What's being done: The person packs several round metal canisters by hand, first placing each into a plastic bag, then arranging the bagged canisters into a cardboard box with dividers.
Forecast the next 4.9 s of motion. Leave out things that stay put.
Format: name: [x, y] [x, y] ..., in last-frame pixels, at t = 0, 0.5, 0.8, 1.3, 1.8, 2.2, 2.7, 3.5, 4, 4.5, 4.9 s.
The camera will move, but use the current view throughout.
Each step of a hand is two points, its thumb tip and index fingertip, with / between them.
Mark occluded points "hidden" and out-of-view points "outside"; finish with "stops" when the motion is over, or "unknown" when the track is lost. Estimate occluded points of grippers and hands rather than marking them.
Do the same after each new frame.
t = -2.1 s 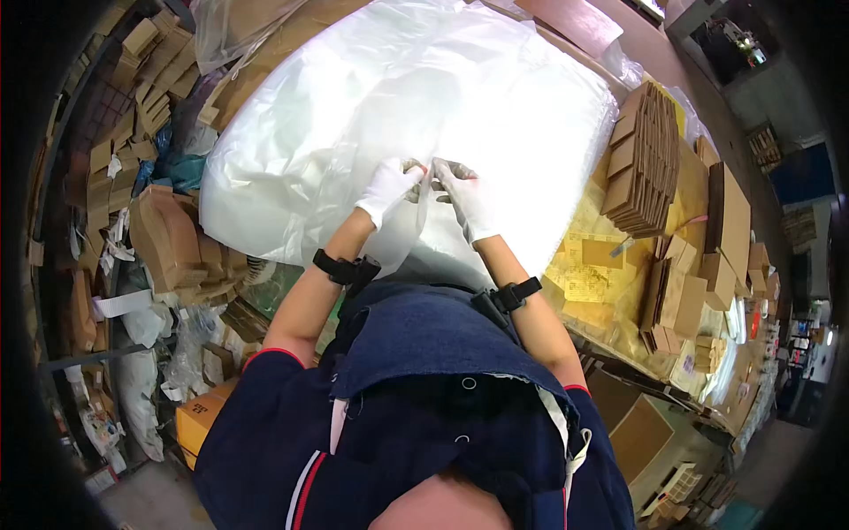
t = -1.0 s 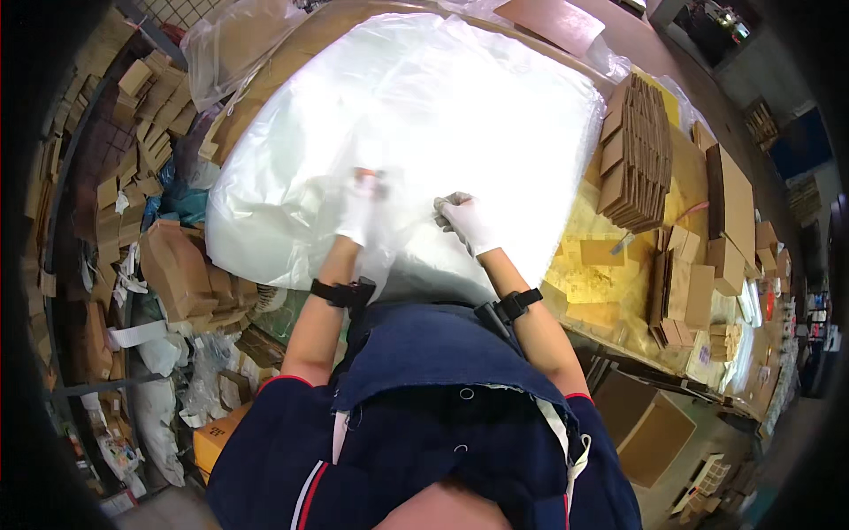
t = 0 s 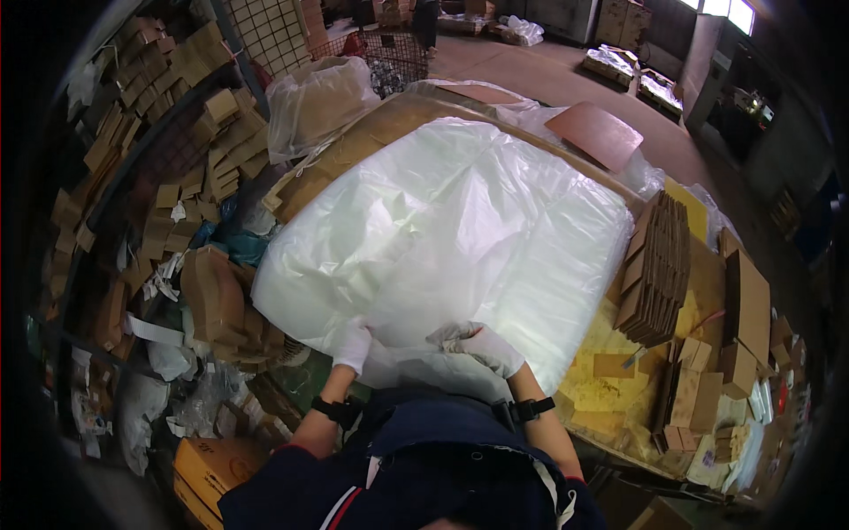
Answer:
large clear plastic bag: [431, 272] [438, 288] [455, 295] [473, 329] [483, 348] [553, 464] outside outside [617, 516] outside outside
left hand: [372, 337]/[374, 319] [379, 371]/[368, 350] [368, 380]/[369, 362] [319, 397]/[316, 395] [424, 378]/[436, 364] [466, 499]/[481, 497] outside outside [559, 528]/[564, 525] [635, 526]/[636, 517] [650, 506]/[655, 496]
right hand: [448, 344]/[435, 335] [507, 246]/[489, 255] [537, 234]/[530, 227] [625, 317]/[596, 302] [546, 404]/[534, 395] [519, 494]/[531, 482] outside outside [623, 516]/[619, 512] outside outside

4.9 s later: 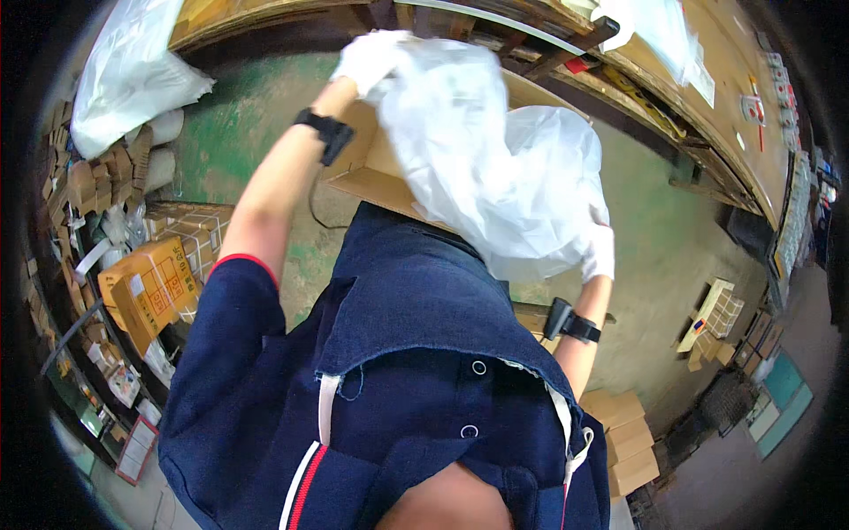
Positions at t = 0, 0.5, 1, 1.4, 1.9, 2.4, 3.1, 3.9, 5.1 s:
large clear plastic bag: [488, 166] [434, 159] [414, 160] [433, 157] [411, 191] [421, 175] [388, 145] [425, 153] [439, 144]
left hand: [395, 61]/[404, 46] [313, 64]/[315, 57] [378, 220]/[392, 206] [378, 209]/[389, 201] [351, 224]/[354, 222] [416, 193]/[423, 175] [349, 166]/[313, 136] [365, 194]/[362, 176] [340, 121]/[326, 103]
right hand: [580, 207]/[582, 198] [552, 126]/[603, 89] [419, 158]/[443, 106] [468, 162]/[462, 137] [444, 126]/[456, 91] [475, 110]/[478, 111] [423, 96]/[437, 81] [391, 53]/[405, 51] [525, 132]/[520, 123]

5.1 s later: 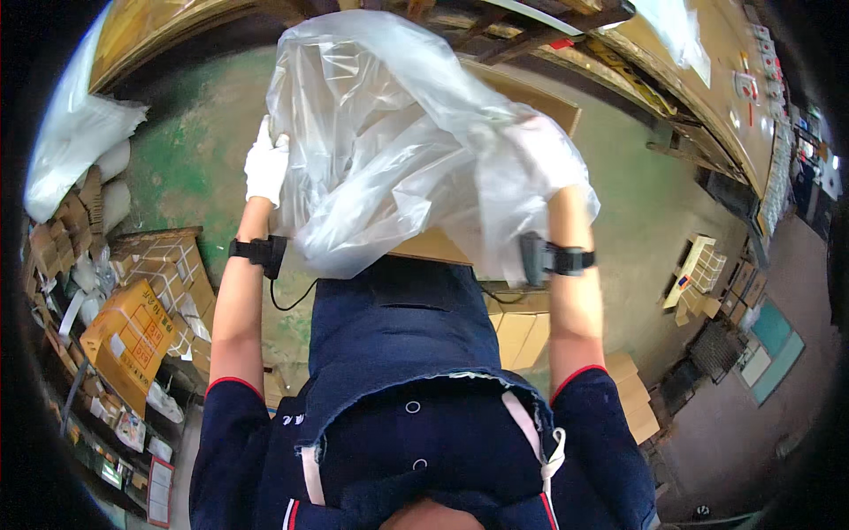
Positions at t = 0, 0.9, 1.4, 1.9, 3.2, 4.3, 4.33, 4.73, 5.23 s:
large clear plastic bag: [405, 152] [428, 170] [426, 168] [402, 172] [415, 147] [386, 142] [388, 139] [402, 137] [387, 127]
left hand: [286, 134]/[268, 115] [265, 130]/[247, 112] [274, 102]/[265, 79] [254, 96]/[248, 75] [478, 257]/[481, 245] [258, 102]/[252, 95] [250, 90]/[238, 86] [309, 55]/[304, 56] [256, 135]/[254, 135]
right hand: [507, 133]/[500, 121] [578, 128]/[587, 130] [477, 268]/[477, 266] [460, 244]/[454, 238] [590, 115]/[592, 112] [401, 88]/[415, 86] [411, 87]/[427, 87] [457, 119]/[469, 118] [342, 116]/[373, 105]

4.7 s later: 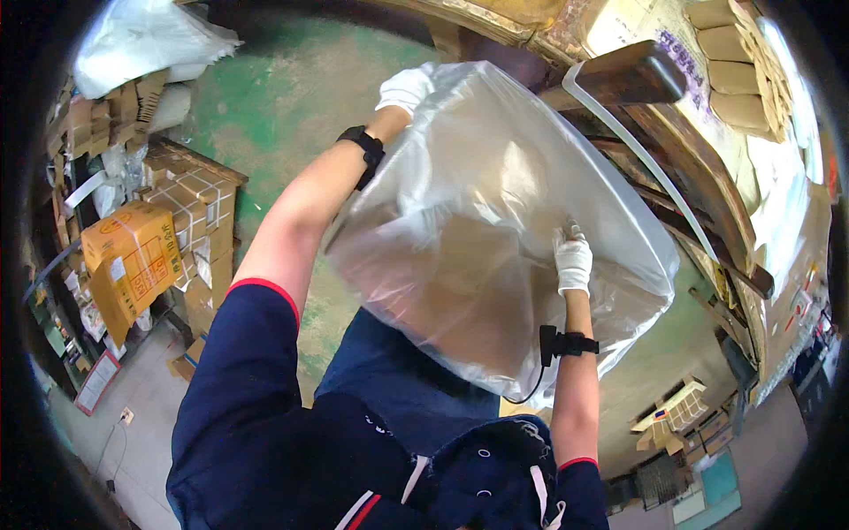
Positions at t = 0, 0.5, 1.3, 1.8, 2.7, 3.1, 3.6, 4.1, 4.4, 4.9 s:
large clear plastic bag: [497, 225] [502, 242] [498, 237] [483, 233] [500, 250] [509, 253] [504, 253] [500, 250] [500, 250] [476, 241]
left hand: [438, 83]/[430, 80] [350, 166]/[347, 162] [436, 265]/[444, 230] [423, 183]/[429, 168] [500, 367]/[510, 361] [502, 380]/[505, 356] [570, 377]/[560, 359] [542, 374]/[538, 370] [525, 375]/[523, 373] [421, 211]/[452, 175]
right hand: [555, 229]/[564, 230] [464, 210]/[496, 202] [498, 169]/[515, 170] [512, 250]/[539, 239] [640, 326]/[638, 338] [696, 319]/[702, 314] [654, 301]/[652, 308] [649, 298]/[649, 311] [696, 271]/[698, 275] [550, 232]/[562, 231]

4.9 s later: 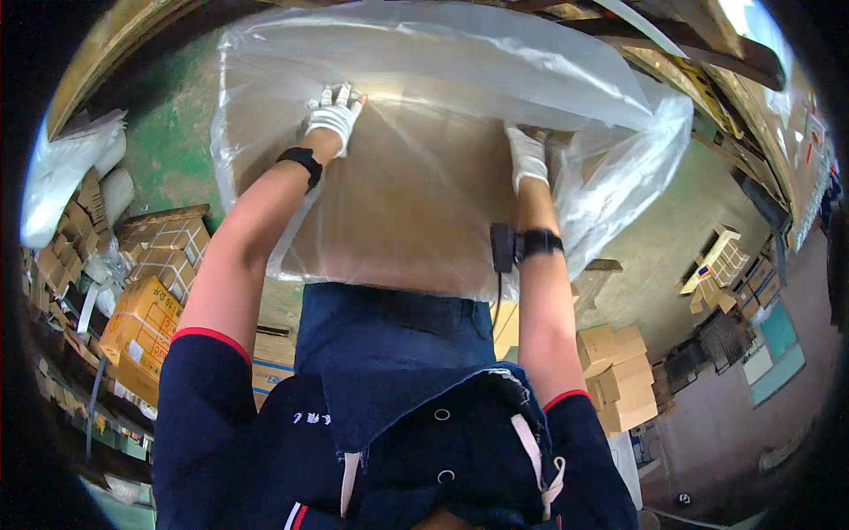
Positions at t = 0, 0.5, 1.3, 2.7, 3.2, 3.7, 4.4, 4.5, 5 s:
large clear plastic bag: [431, 152] [422, 150] [439, 132] [466, 138] stops
left hand: [347, 149]/[364, 100] [362, 146]/[358, 113] [345, 224]/[368, 204] unknown
right hand: [502, 113]/[522, 108] [490, 121]/[493, 110] [557, 217]/[560, 203] [451, 281]/[467, 248] [279, 226]/[308, 205] [253, 172]/[302, 152] outside/[508, 466] [439, 485]/[460, 439] [485, 310]/[481, 292]

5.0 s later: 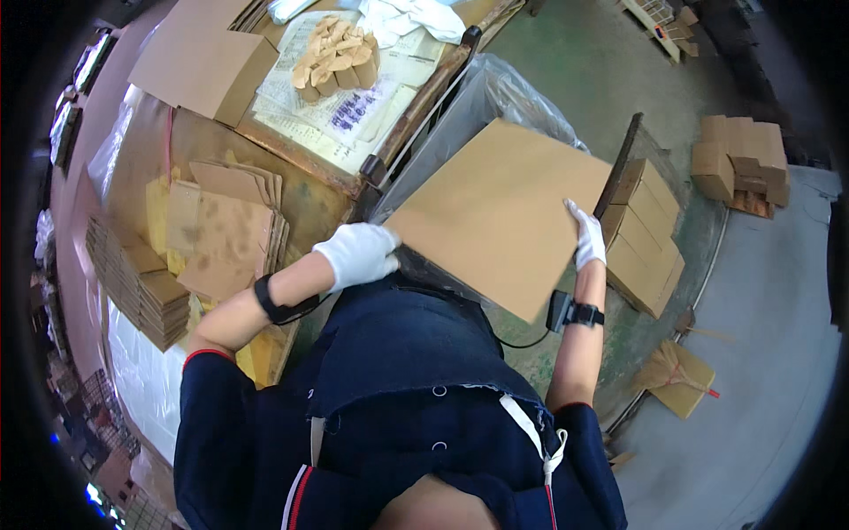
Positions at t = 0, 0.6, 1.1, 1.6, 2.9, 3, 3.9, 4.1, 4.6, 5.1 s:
flat cardboard sheet: [501, 216] [481, 184] [467, 185] [461, 187] stops
folded cardboard divider: hidden hidden hidden hidden hidden hidden [111, 236] [110, 230] [228, 27] [637, 139]
left hand: [395, 264]/[386, 247] [437, 216]/[441, 183] [436, 228]/[458, 199] [399, 231]/[432, 221] [261, 103]/[253, 100] [291, 116]/[285, 114] [136, 251]/[128, 249] [140, 251]/[141, 252] [216, 189]/[202, 151] [574, 256]/[576, 203]
right hand: [569, 202]/[564, 204] [509, 177]/[548, 163] [486, 188]/[521, 170] [478, 174]/[496, 151] [557, 216]/[556, 213] [567, 221]/[563, 217] [602, 188]/[602, 183] [607, 201]/[609, 194] [512, 118]/[504, 87] [619, 193]/[611, 168]

